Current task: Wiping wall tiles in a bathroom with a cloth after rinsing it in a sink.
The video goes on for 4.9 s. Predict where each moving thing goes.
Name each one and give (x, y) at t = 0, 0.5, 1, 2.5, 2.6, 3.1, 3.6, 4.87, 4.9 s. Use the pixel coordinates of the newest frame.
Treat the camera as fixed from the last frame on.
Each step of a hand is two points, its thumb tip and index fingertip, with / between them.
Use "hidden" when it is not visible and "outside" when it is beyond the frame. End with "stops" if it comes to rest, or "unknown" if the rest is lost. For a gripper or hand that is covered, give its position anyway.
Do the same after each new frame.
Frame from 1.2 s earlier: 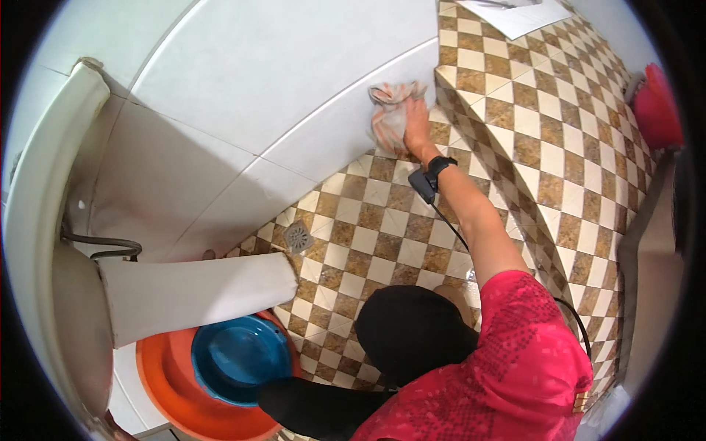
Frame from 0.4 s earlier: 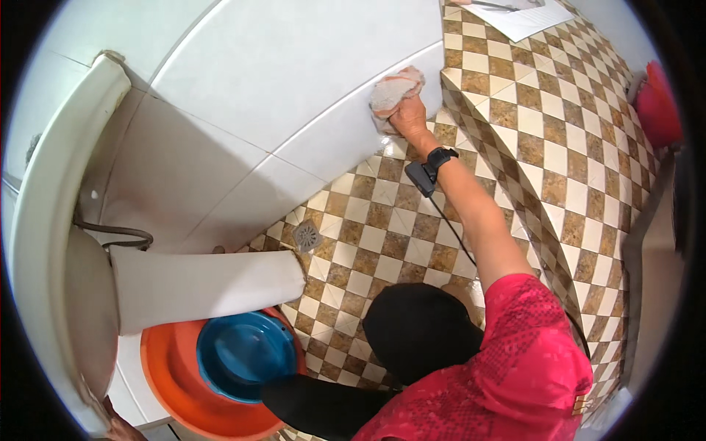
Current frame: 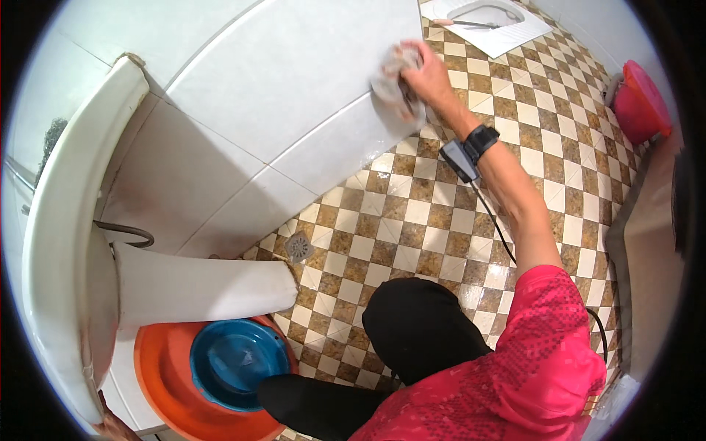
gray and pink cleaning cloth: (397, 84) (368, 109) (344, 98) (277, 66) (271, 93) (317, 192) (326, 199) (169, 183) (184, 185)
right hand: (402, 70)/(405, 49) (365, 123)/(363, 97) (351, 117)/(349, 92) (292, 68)/(285, 31) (278, 104)/(263, 75) (310, 204)/(303, 203) (336, 187)/(309, 186) (159, 210)/(156, 209) (177, 212)/(175, 211)

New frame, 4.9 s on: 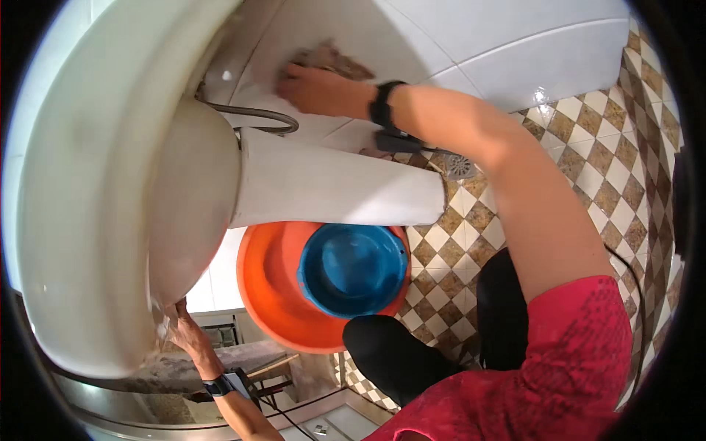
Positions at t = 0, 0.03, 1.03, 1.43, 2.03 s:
gray and pink cleaning cloth: (320, 66) (341, 70) (323, 42) (250, 55) (531, 153)
right hand: (305, 95)/(301, 94) (328, 99)/(325, 98) (315, 66)/(292, 63) (237, 90)/(232, 88) (522, 135)/(520, 135)

